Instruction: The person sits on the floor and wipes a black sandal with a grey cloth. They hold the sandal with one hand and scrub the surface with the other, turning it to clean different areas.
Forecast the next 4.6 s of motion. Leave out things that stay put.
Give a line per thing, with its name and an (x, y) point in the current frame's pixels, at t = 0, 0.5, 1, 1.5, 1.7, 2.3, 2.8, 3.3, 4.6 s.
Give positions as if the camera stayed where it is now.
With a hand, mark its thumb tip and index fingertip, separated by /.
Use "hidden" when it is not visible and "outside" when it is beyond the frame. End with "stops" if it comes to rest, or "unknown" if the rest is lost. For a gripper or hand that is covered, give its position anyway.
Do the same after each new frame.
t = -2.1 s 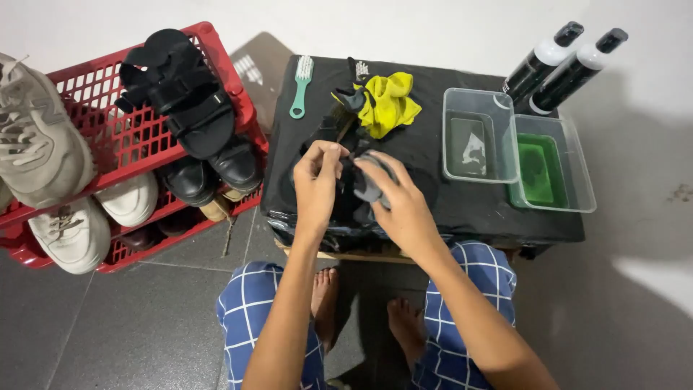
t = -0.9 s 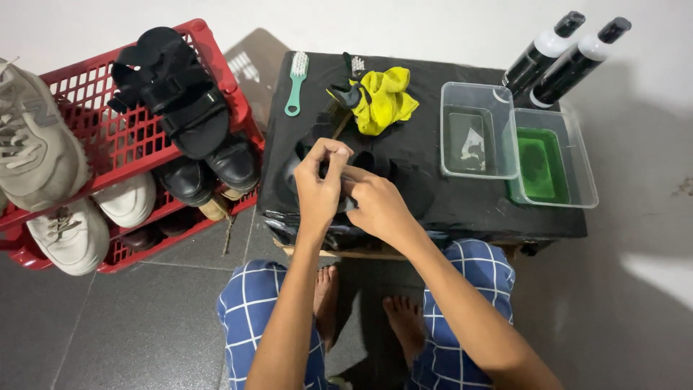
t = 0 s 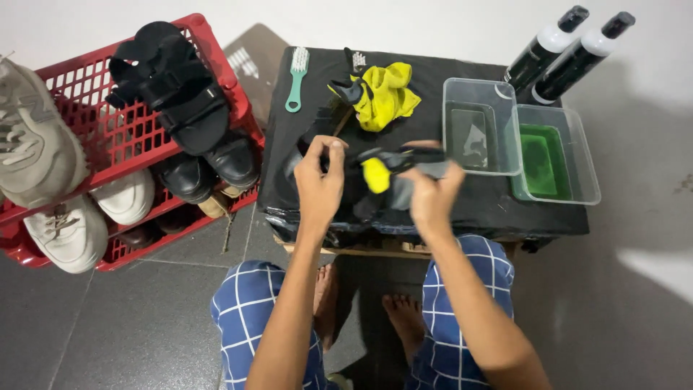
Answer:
grey and yellow cloth: (403, 177) (411, 173) (418, 181) (414, 185) (414, 188) (413, 196) (410, 182) (450, 185) (413, 186)
left hand: (335, 145)/(345, 151) (389, 194)/(371, 166) (402, 195)/(373, 167) (395, 189)/(377, 171) (395, 188)/(376, 174) (397, 187)/(377, 176) (396, 188)/(376, 173) stops
right hand: (398, 172)/(402, 159) (410, 186)/(412, 152) (421, 194)/(417, 159) (414, 197)/(420, 170) (412, 197)/(418, 168) (413, 205)/(425, 182) (414, 193)/(424, 169) (449, 191)/(446, 190) (414, 208)/(428, 184)

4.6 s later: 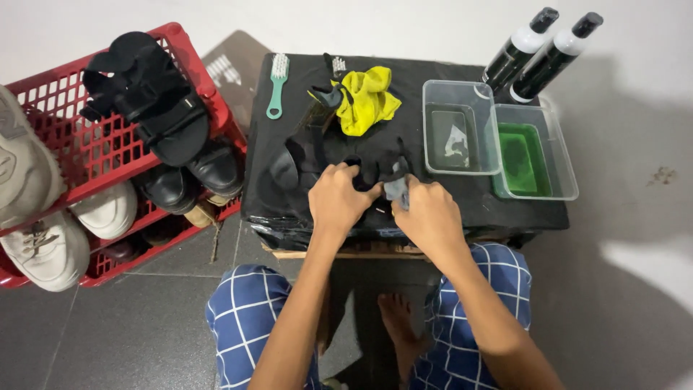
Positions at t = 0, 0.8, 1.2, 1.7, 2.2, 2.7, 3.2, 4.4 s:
grey and yellow cloth: (397, 185) (393, 187) (408, 233) (390, 183) (399, 180) (404, 185) (389, 188) (389, 197)
left hand: (384, 191)/(357, 173) (379, 193)/(356, 172) (381, 190)/(357, 172) (381, 191)/(357, 172) (379, 187)/(357, 173) (375, 174)/(352, 166) (356, 176)/(350, 176) (348, 168)/(339, 174)
right hand: (399, 207)/(412, 183) (398, 201)/(404, 172) (406, 244)/(417, 242) (397, 193)/(386, 161) (404, 184)/(400, 152) (411, 185)/(402, 159) (376, 213)/(383, 168) (394, 214)/(381, 180)

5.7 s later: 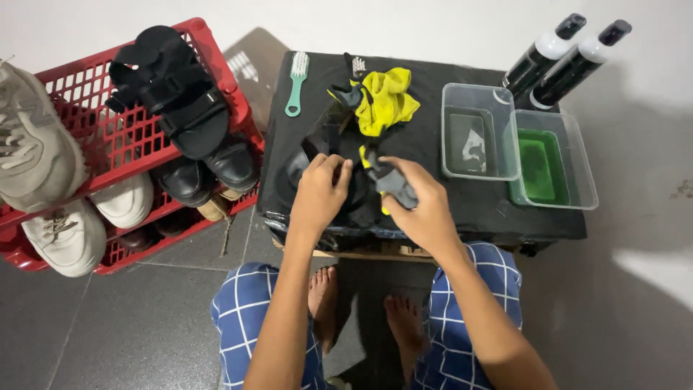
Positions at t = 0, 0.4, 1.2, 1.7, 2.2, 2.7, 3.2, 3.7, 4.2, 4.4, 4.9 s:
grey and yellow cloth: (390, 182) (389, 182) (409, 177) (409, 167) (387, 171) (408, 174) (376, 174) (349, 182) (350, 179) (349, 171) (353, 186)
left hand: (348, 162)/(347, 168) (344, 167)/(350, 167) (348, 154)/(354, 162) (362, 181)/(357, 168) (367, 183)/(359, 177) (364, 177)/(358, 174) (339, 151)/(338, 162) (322, 149)/(325, 157) (327, 160)/(334, 152) (327, 160)/(337, 150) (333, 162)/(341, 153)
right hand: (390, 196)/(381, 160) (391, 193)/(385, 159) (408, 185)/(415, 170) (409, 180)/(424, 159) (362, 170)/(384, 165) (394, 163)/(416, 157) (365, 180)/(361, 151) (344, 197)/(346, 181) (348, 192)/(343, 169) (342, 184)/(346, 135) (345, 195)/(332, 183)

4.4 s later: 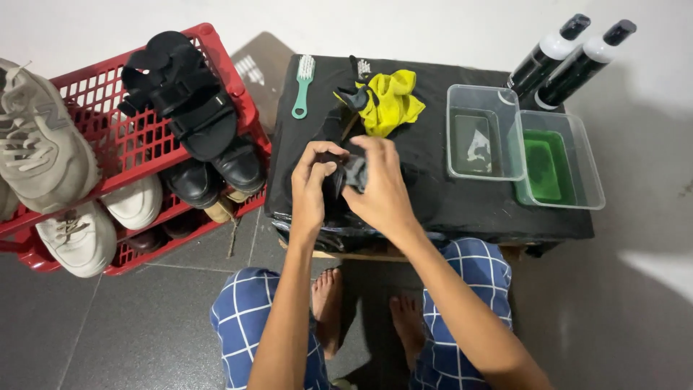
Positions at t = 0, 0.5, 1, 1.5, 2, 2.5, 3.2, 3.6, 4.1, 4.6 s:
grey and yellow cloth: (355, 173) (359, 188) (353, 193) (357, 190) (362, 187) (366, 184) (367, 186) (370, 193) (398, 177) (391, 171)
left hand: (334, 162)/(343, 152) (339, 164)/(347, 155) (345, 163)/(349, 161) (345, 167)/(352, 163) (339, 161)/(338, 157) (334, 159)/(337, 157) (341, 166)/(350, 132) (342, 169)/(354, 140) (367, 162)/(348, 172) (360, 159)/(342, 172)
right hand: (347, 185)/(352, 137) (351, 197)/(338, 184) (336, 201)/(333, 185) (347, 197)/(333, 179) (359, 203)/(347, 195) (358, 195)/(349, 179) (369, 158)/(349, 143) (353, 189)/(349, 172) (407, 151)/(412, 154) (370, 174)/(391, 130)

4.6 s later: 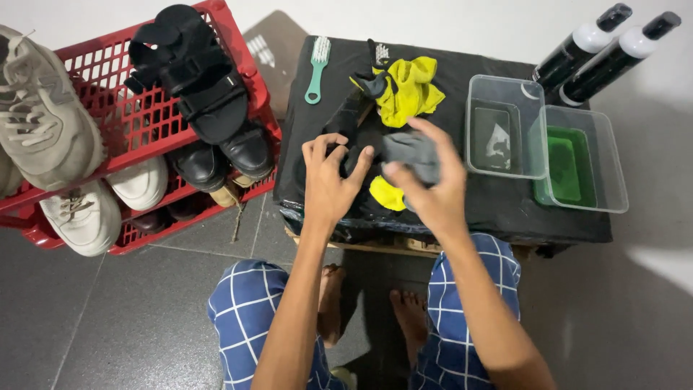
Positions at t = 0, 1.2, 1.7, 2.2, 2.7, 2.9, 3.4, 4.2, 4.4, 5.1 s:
grey and yellow cloth: (406, 166) (427, 154) (411, 163) (388, 163) (344, 158) (325, 157) (320, 148) (307, 166) (307, 166) (309, 171)
left hand: (372, 152)/(352, 165) (378, 159)/(356, 165) (349, 157)/(348, 141) (319, 156)/(322, 134) (296, 156)/(304, 142) (298, 163)/(300, 152) (311, 165)/(300, 154) (293, 164)/(289, 150) (293, 160)/(283, 138) (282, 160)/(290, 142)
right hand: (383, 169)/(408, 122) (408, 166)/(428, 121) (392, 174)/(410, 128) (368, 178)/(403, 126) (331, 183)/(353, 134) (316, 185)/(312, 141) (309, 167)/(316, 133) (307, 196)/(295, 157) (314, 200)/(298, 158) (327, 184)/(307, 165)

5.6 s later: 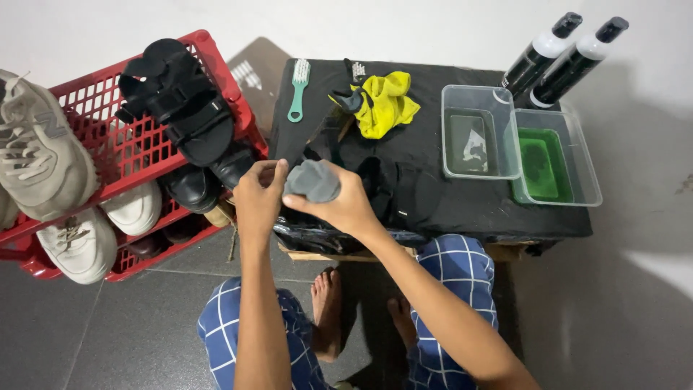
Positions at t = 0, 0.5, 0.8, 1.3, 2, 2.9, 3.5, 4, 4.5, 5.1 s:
grey and yellow cloth: (313, 182) (403, 165) (414, 184) (418, 183) (416, 200) (434, 207) (427, 215) (419, 178) (417, 202) (446, 186)
left hand: (285, 163)/(281, 166) (285, 151)/(295, 149) (358, 172)/(352, 161) (379, 201)/(368, 175) (375, 197)/(363, 179) (374, 194)/(359, 180) (375, 195)/(359, 180) (377, 201)/(360, 181) (375, 196)/(358, 181) (374, 196)/(358, 181)
right hand: (285, 202)/(300, 182) (424, 176)/(420, 131) (396, 199)/(420, 155) (412, 196)/(428, 153) (412, 215)/(415, 185) (429, 217)/(429, 192) (414, 223)/(423, 204) (412, 192)/(418, 163) (413, 214)/(419, 192) (445, 194)/(459, 166)

